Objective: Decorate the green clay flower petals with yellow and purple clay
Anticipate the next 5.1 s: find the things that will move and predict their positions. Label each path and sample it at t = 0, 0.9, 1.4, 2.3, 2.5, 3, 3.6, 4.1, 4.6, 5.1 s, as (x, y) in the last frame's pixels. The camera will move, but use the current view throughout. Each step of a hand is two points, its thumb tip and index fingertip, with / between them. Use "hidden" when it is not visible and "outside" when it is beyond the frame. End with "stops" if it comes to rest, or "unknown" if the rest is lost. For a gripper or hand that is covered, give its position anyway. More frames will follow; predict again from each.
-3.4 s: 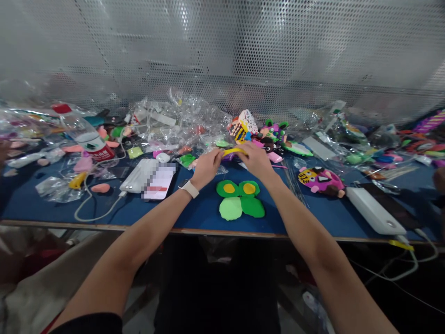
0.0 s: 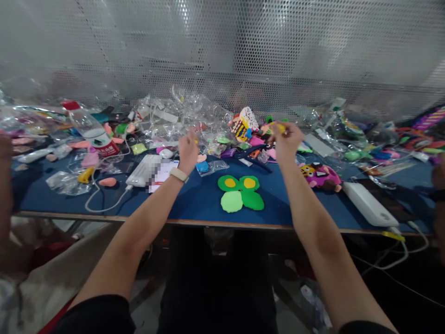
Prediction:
yellow clay piece: (281, 128) (239, 145) (284, 138) hidden hidden hidden hidden hidden hidden hidden
yellow clay piece: (196, 142) (220, 151) hidden hidden hidden hidden hidden hidden hidden hidden
left hand: (194, 124)/(197, 145) (221, 141)/(217, 156) (203, 130)/(204, 141) (209, 134)/(209, 143) (212, 134)/(213, 150) (239, 168)/(229, 177) (239, 201)/(252, 189) (251, 188)/(248, 166) (255, 175)/(243, 156) (255, 175)/(245, 151)
right hand: (271, 127)/(272, 129) (241, 143)/(241, 142) (291, 123)/(285, 134) unknown

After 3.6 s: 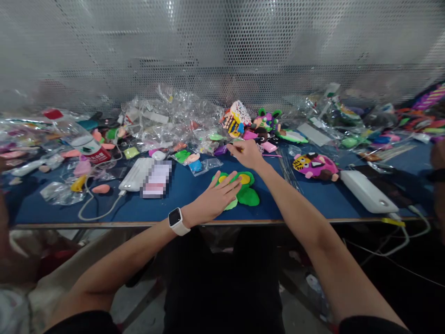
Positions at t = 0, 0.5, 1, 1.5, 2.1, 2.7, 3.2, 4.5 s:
left hand: (233, 199)/(247, 185) (245, 185)/(241, 163) (249, 171)/(236, 152) (249, 170)/(237, 147) (250, 173)/(245, 151) (237, 195)/(221, 200) (238, 191)/(223, 198) (244, 194)/(234, 200)
right hand: (225, 144)/(235, 157) (226, 144)/(238, 156) (265, 120)/(256, 130) (260, 123)/(254, 138) (257, 124)/(256, 141) (249, 127)/(254, 144) (248, 128)/(251, 144) (243, 132)/(249, 146)

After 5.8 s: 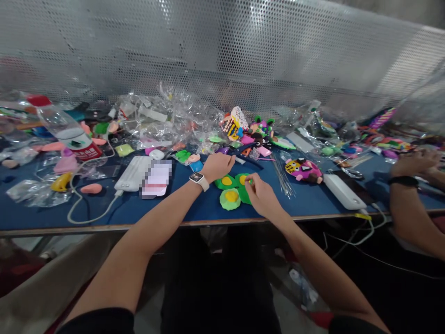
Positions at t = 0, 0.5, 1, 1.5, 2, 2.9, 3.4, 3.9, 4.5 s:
yellow clay piece: (248, 180) (249, 186) (251, 194) stops
left hand: (234, 156)/(225, 165) (231, 154)/(224, 163) (231, 154)/(223, 164) (229, 153)/(222, 163) (230, 154)/(222, 164) (246, 195)/(246, 195) (246, 192)/(243, 192) (247, 183)/(242, 186) (241, 167)/(240, 170)
right hand: (246, 182)/(245, 184) (238, 178)/(237, 178) (265, 172)/(271, 191) (250, 187)/(250, 191) (248, 193)/(248, 197) (251, 196)/(247, 190) (250, 193)/(247, 192) (249, 202)/(242, 191) (245, 212)/(239, 190)

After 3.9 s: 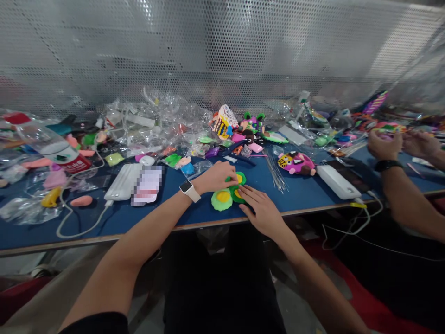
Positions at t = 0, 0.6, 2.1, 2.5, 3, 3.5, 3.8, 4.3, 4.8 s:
purple clay packet: (212, 152) (212, 152) (212, 152) (212, 152) (212, 152) (212, 152) (212, 152) (209, 153) (197, 138)
left hand: (238, 183)/(234, 186) (231, 167)/(231, 170) (217, 159)/(222, 157) (194, 142)/(199, 144) (210, 154)/(213, 158) (211, 160)/(214, 165) (214, 163)/(218, 168) (210, 160)/(208, 155) (199, 140)/(201, 142)
right hand: (241, 202)/(234, 191) (238, 212)/(231, 191) (233, 187)/(230, 152) (219, 175)/(218, 153) (230, 197)/(223, 171) (238, 192)/(230, 179) (245, 185)/(236, 176) (244, 186)/(237, 179) (244, 185)/(242, 169)

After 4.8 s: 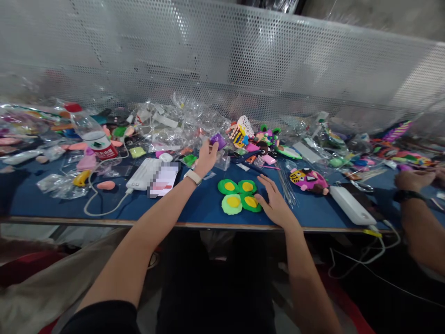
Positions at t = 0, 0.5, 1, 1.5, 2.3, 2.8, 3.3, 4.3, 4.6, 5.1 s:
purple clay packet: (218, 142) (227, 143) (245, 147) (242, 149) (236, 153) (235, 154) (237, 155) (234, 160) stops
left hand: (217, 144)/(218, 146) (224, 148)/(222, 141) (227, 174)/(231, 168) (225, 163)/(222, 158) (227, 157)/(231, 148) (225, 155)/(232, 148) (229, 162)/(230, 160) (229, 160)/(227, 164) stops
right hand: (256, 193)/(255, 177) (232, 144)/(232, 148) (248, 143)/(247, 150) (246, 146)/(245, 152) (233, 153)/(236, 159) (233, 157)/(234, 161) (231, 157)/(231, 161) (231, 160)/(234, 165) stops

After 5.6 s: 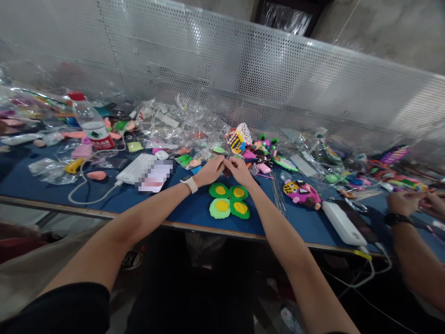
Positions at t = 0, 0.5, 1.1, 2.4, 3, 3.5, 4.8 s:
left hand: (225, 163)/(221, 167) (222, 160)/(217, 165) (227, 163)/(227, 154) (215, 147)/(222, 158) (218, 148)/(218, 155) (220, 155)/(218, 157) (224, 165)/(224, 159)
right hand: (222, 159)/(229, 168) (222, 159)/(227, 168) (227, 157)/(234, 167) (215, 169)/(214, 162) (217, 164)/(219, 166) (230, 154)/(234, 154) (223, 162)/(221, 163)

